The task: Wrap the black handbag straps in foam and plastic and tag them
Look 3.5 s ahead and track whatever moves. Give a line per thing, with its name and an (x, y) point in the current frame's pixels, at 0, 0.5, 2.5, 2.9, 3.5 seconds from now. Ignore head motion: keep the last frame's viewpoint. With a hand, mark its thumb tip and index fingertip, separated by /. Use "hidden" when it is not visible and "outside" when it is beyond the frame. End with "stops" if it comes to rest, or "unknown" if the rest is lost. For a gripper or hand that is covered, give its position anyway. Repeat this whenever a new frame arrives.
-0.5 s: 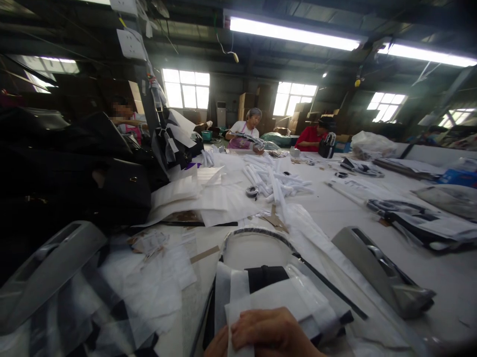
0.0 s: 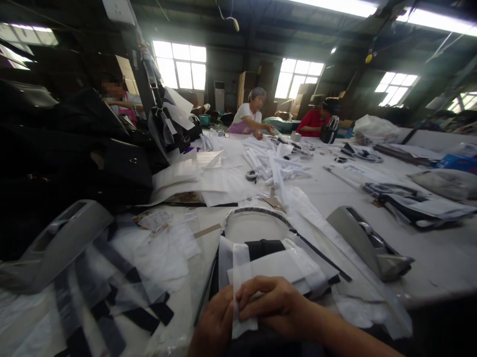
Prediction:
black handbag wrapped in white foam: (268, 278) (268, 278) (268, 278) (268, 278) (276, 260)
translucent plastic wrapping strip: (242, 288) (244, 285) (251, 279) (249, 278) (247, 268)
left hand: (241, 316)/(243, 297) (231, 312)/(240, 295) (237, 293)/(254, 278) (236, 295)/(254, 280) (248, 306)/(251, 278)
right hand: (253, 316)/(239, 321) (253, 333)/(243, 340) unknown

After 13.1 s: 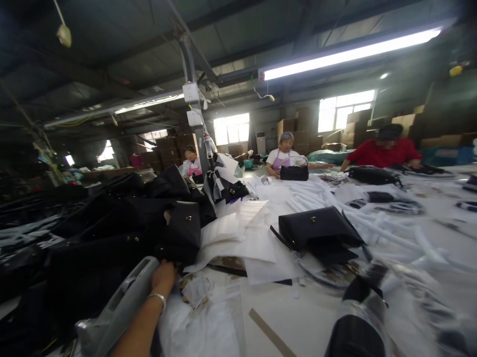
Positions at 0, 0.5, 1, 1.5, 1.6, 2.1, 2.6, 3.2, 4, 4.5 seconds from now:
coiled black strap in plastic: hidden (188, 259) outside outside outside outside outside outside outside outside
brown cardboard strip: hidden hidden hidden hidden hidden hidden hidden outside (366, 308) (372, 320)
left hand: (181, 268)/(177, 265) (187, 265)/(185, 268) outside outside outside outside outside outside/(394, 340) outside outside

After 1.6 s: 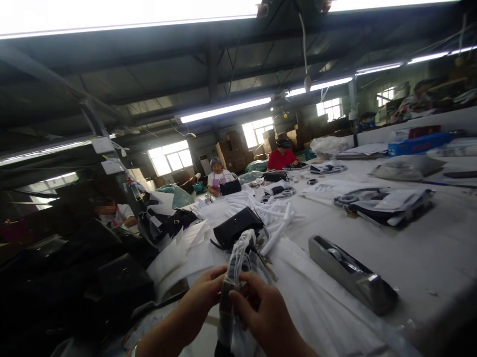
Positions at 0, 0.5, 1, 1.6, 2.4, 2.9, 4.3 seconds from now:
black handbag wrapped in white foam: (233, 339) (237, 329) (235, 326) (247, 297) (225, 311) (221, 323) (219, 344)
coiled black strap in plastic: (240, 268) (239, 265) (238, 264) (219, 264) (207, 282) (205, 284) (213, 294)
brown cardboard strip: hidden (275, 267) (275, 267) (268, 265) (263, 264) (260, 268) (227, 304)
left hand: (238, 273)/(244, 273) (237, 280)/(241, 280) (225, 257)/(235, 271) (211, 257)/(217, 262) (196, 282)/(207, 282) (193, 282)/(203, 283) (212, 289)/(219, 273)
right hand: (230, 292)/(230, 282) (231, 293)/(232, 293) (229, 288)/(233, 294) (265, 264)/(265, 267) (262, 264)/(264, 260) (258, 263)/(260, 262) (211, 278)/(208, 287)

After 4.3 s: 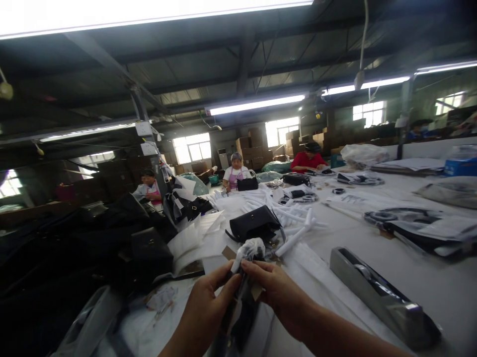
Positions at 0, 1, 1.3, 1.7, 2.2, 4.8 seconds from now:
coiled black strap in plastic: (242, 278) (244, 273) (247, 265) (249, 268) (251, 267) hidden
brown cardboard strip: (256, 290) (246, 271) (240, 273) hidden hidden hidden
left hand: (244, 273)/(247, 260) (242, 274)/(238, 271) (246, 276)/(241, 271) stops
right hand: (243, 262)/(236, 270) (257, 269)/(244, 265) (247, 271)/(244, 268) (244, 276)/(244, 263) (244, 273)/(244, 266) (386, 312)/(387, 321)

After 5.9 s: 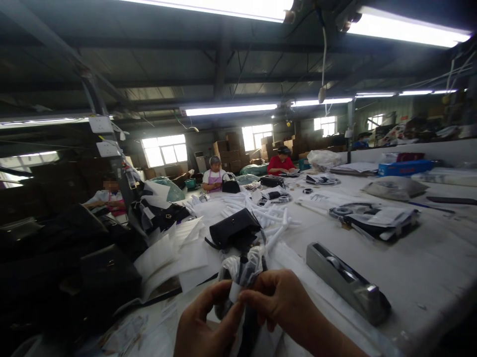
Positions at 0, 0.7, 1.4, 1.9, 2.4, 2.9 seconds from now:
black handbag wrapped in white foam: (250, 332) (250, 326) (227, 349) (244, 339) (256, 332) (256, 332)
coiled black strap in plastic: (246, 276) (241, 274) (254, 268) hidden hidden hidden
hang tag with string: hidden hidden hidden (121, 336) (151, 269) (216, 291)
left hand: (244, 299)/(234, 288) (231, 294)/(233, 285) (168, 299)/(171, 292) (152, 317)/(148, 316) (140, 245)/(140, 252) (198, 227)/(199, 233)
right hand: (239, 294)/(253, 308) (238, 279)/(242, 301) (244, 282)/(249, 260) unknown

